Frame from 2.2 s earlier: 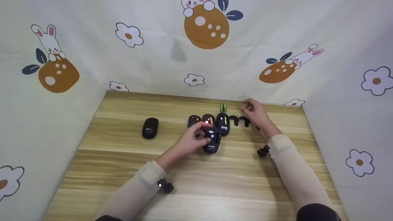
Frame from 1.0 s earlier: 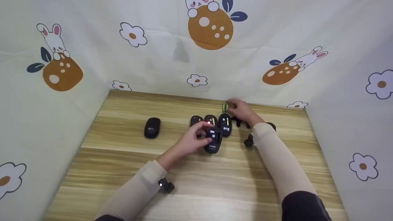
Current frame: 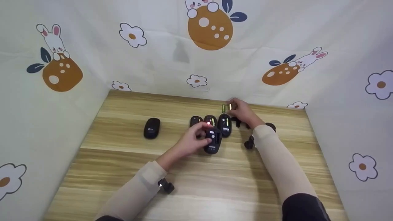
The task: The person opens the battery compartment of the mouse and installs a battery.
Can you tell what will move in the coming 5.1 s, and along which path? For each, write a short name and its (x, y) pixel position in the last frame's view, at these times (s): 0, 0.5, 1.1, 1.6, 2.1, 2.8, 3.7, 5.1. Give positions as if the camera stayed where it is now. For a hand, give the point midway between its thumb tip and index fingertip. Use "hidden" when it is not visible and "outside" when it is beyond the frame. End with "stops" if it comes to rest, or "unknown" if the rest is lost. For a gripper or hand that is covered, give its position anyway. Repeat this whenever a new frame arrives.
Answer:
green battery: (230, 107) (234, 106) (232, 108) (229, 112) (226, 119) (221, 132) (219, 137) (219, 137)
right hand: (225, 109) (230, 108) (229, 109) (226, 112) (225, 118) (219, 129) (216, 134) (215, 132)

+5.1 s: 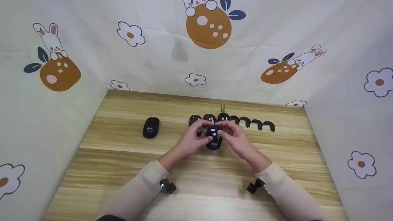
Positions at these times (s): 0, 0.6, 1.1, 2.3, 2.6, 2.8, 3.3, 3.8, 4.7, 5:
black wireless mouse: (214, 138) (215, 138) (213, 136) (207, 132) (206, 132) (204, 131) (199, 130) (194, 128) (185, 125) (182, 124)
green battery: (218, 136) (219, 136) (217, 131) (211, 128) (210, 128) (208, 127) (203, 125) (197, 124) (189, 120) (187, 119)
left hand: (211, 134) (211, 133) (208, 130) (202, 133) (199, 133) (198, 132) (194, 131) (189, 130) (181, 127) (179, 126)
right hand: (215, 130) (215, 129) (212, 137) (209, 133) (206, 134) (204, 133) (200, 132) (194, 130) (185, 127) (183, 126)

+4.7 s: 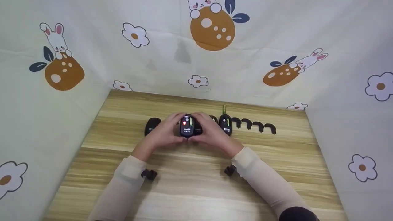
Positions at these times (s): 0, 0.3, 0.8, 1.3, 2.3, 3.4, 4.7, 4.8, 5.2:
left hand: (183, 128) (181, 127) (180, 127) (180, 127) (180, 129) (163, 119) (148, 129) stops
right hand: (187, 128) (185, 127) (182, 127) (181, 128) (181, 129) (174, 123) (151, 129) stops

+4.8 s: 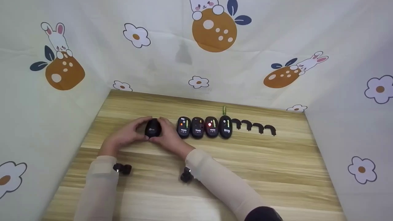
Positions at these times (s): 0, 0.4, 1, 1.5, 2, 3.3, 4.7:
black wireless mouse: (153, 128) (153, 128) (157, 125) (167, 124) (183, 127) (207, 131) (213, 132)
left hand: (148, 130) (149, 131) (153, 127) (163, 126) (178, 129) (203, 133) (209, 134)
right hand: (151, 130) (151, 131) (155, 127) (166, 124) (180, 128) (205, 134) (212, 134)

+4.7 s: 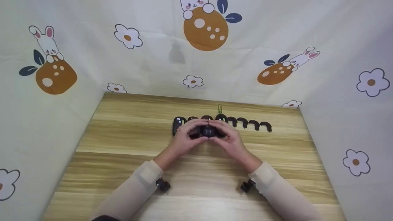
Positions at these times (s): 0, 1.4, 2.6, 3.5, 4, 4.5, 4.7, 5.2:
black wireless mouse: (208, 131) (210, 131) (209, 140) stops
black battery cover: hidden hidden (210, 131) (210, 132) (211, 129) (216, 126) (219, 123) (233, 120)
right hand: (208, 133) (210, 133) (209, 135) (209, 136) (210, 133) (215, 128) (217, 126) (231, 123)

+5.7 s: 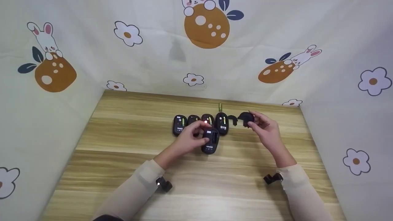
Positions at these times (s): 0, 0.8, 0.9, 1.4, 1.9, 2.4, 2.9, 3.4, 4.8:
black battery cover: (247, 117) (269, 116) (271, 116) (278, 118) (282, 120) (281, 123) (279, 125) (278, 125) hidden
right hand: (247, 119) (268, 118) (270, 118) (277, 120) (282, 122) (280, 125) (279, 126) (278, 126) (258, 112)

